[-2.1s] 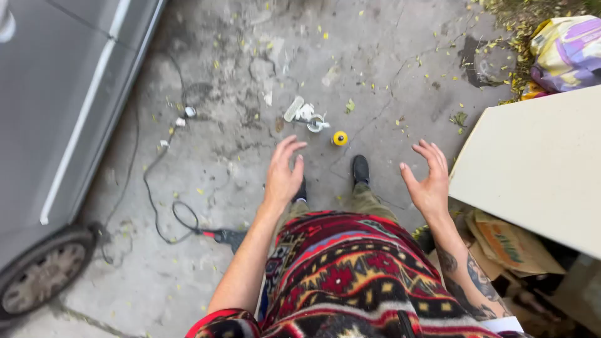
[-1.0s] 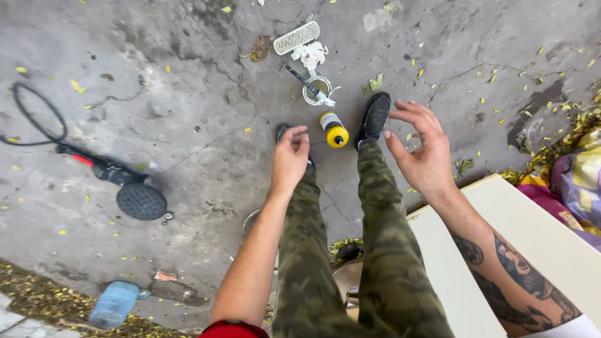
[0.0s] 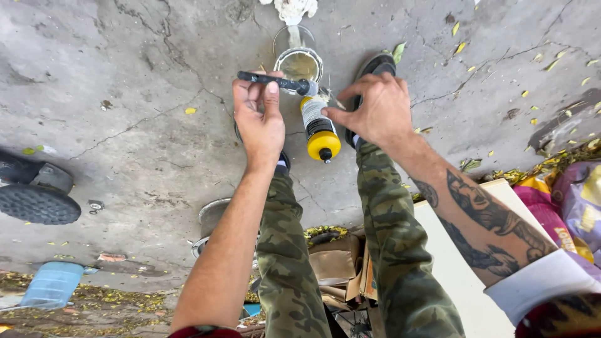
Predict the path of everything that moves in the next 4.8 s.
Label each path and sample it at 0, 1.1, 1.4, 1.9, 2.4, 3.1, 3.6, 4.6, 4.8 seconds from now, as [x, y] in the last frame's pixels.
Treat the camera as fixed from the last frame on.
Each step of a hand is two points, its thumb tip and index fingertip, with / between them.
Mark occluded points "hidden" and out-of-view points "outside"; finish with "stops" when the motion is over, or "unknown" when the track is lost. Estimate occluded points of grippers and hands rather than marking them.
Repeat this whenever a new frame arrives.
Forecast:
paintbrush with black handle: [289, 84] [297, 68] [298, 66] [284, 75] [267, 124] hidden hidden hidden hidden
left hand: [274, 88]/[264, 77] [300, 77]/[295, 68] [301, 70]/[293, 63] [281, 78]/[271, 76] [226, 166]/[230, 151] unknown
right hand: [328, 115]/[345, 101] [351, 68]/[342, 60] [331, 62]/[324, 57] [330, 59]/[324, 52] [398, 53]/[385, 34] unknown

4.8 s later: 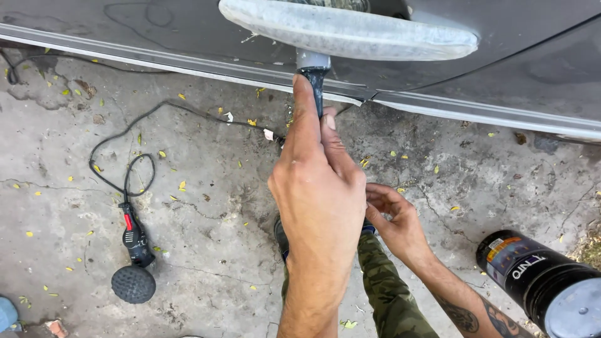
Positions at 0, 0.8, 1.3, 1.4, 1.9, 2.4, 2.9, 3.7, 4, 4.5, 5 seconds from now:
paintbrush with black handle: [314, 77] [279, 101] [299, 280] [297, 298] outside [314, 326] [321, 316] stops
wad of white cotton rag: [327, 283] [327, 283] [327, 283] [327, 283] [327, 283] [327, 283] [327, 287] [332, 241] [328, 288] [407, 298] [424, 276]
left hand: [326, 136]/[295, 85] [264, 166]/[265, 102] [304, 300]/[295, 279] [298, 316]/[291, 299] outside [320, 328]/[314, 329] [333, 326]/[326, 325] [341, 307]/[333, 301] [312, 289]/[317, 281] [419, 311]/[409, 293] [414, 277]/[412, 268]
right hand: [364, 212]/[363, 188] [376, 209]/[374, 189] [383, 226]/[374, 209] [374, 230]/[364, 214] [322, 326]/[311, 313] [327, 324]/[319, 320] [329, 281]/[327, 279] [346, 241]/[344, 238] [332, 281]/[324, 267] [292, 176]/[269, 177] [345, 180]/[339, 186]

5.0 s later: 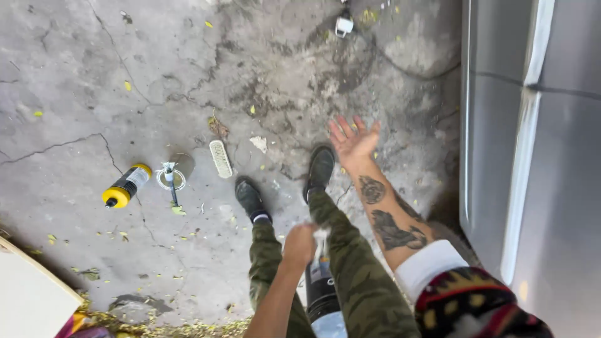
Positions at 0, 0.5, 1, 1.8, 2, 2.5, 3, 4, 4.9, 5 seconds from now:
wad of white cotton rag: [320, 236] [350, 193] [488, 100] outside outside outside outside outside outside outside
left hand: [313, 230]/[318, 223] [328, 179]/[326, 177] [504, 113]/[466, 78] outside outside outside outside outside outside outside
right hand: [375, 108]/[350, 107] [362, 184]/[348, 171] [588, 81]/[530, 79] [560, 127]/[543, 109] [563, 131]/[545, 112] [552, 126]/[541, 105] [542, 127]/[532, 105] outside unknown

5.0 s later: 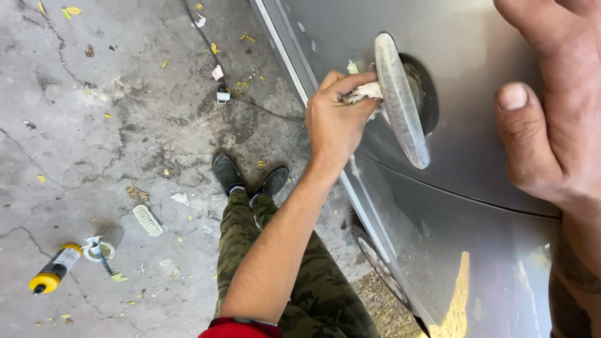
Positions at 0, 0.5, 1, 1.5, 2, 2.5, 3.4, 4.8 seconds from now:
wad of white cotton rag: [366, 93] [362, 106] [376, 119] [360, 81] [357, 106] [362, 120] [367, 124] [347, 99]
left hand: [377, 105]/[372, 86] [379, 111]/[376, 96] [387, 119]/[382, 100] [375, 91]/[372, 74] [372, 109]/[371, 94] [380, 118]/[376, 107] [379, 117]/[380, 105] [360, 110]/[360, 94]
right hand: [495, 78]/outside [491, 86]/[485, 3] unknown

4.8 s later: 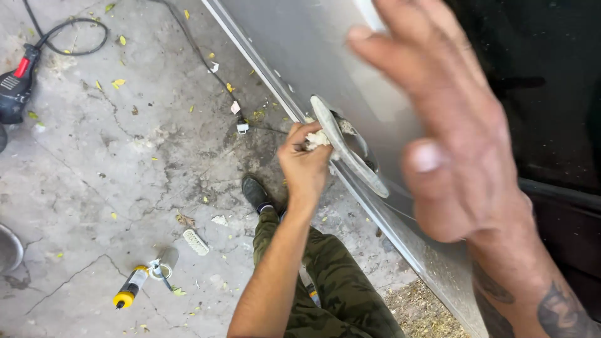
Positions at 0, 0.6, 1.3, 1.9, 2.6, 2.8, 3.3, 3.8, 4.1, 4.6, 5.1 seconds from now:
wad of white cotton rag: [318, 140] [315, 131] [323, 147] [322, 143] [328, 154] [318, 144] [309, 128] [342, 166] [309, 185] [347, 169] [351, 142]
left hand: [332, 148]/[330, 134] [329, 134]/[324, 124] [338, 145]/[334, 136] [336, 139]/[330, 128] [344, 152]/[340, 143] [330, 140]/[325, 127] [328, 142]/[325, 125] [349, 168]/[347, 153] [296, 180]/[305, 177] [361, 200]/[336, 161] [357, 151]/[355, 130]
right hand: [413, 146]/[354, 50] [504, 148]/[416, 11] [459, 152]/[406, 18] [423, 168]/[375, 40] [430, 166]/[377, 39] [423, 146]/[402, 12] [423, 151]/[381, 29] [435, 151]/[395, 33] [442, 120]/[408, 17] [422, 130]/[373, 13] [442, 146]/[376, 20]

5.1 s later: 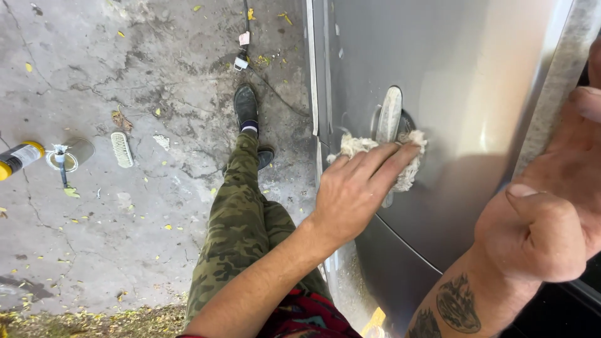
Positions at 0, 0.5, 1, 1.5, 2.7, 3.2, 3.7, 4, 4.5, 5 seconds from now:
wad of white cotton rag: [394, 158] [396, 150] [365, 111] [392, 138] [410, 131] [409, 151] [407, 123] [409, 135] [410, 139] [407, 147]
left hand: [393, 168]/[405, 151] [384, 165]/[374, 170] [382, 133]/[386, 132] [377, 144]/[383, 139] [390, 129]/[393, 131] [386, 155]/[385, 164] [395, 125]/[393, 126] [389, 135]/[393, 138] [392, 132]/[384, 138] [392, 146]/[389, 156]
right hand: [518, 213]/[574, 99] [512, 208]/[572, 106] [522, 206]/[586, 108] [546, 197]/outside [545, 200]/[545, 187] [547, 196]/[556, 204] [575, 181]/[558, 193] [572, 198]/[548, 180] [564, 196]/[540, 165] [557, 188]/[545, 194]

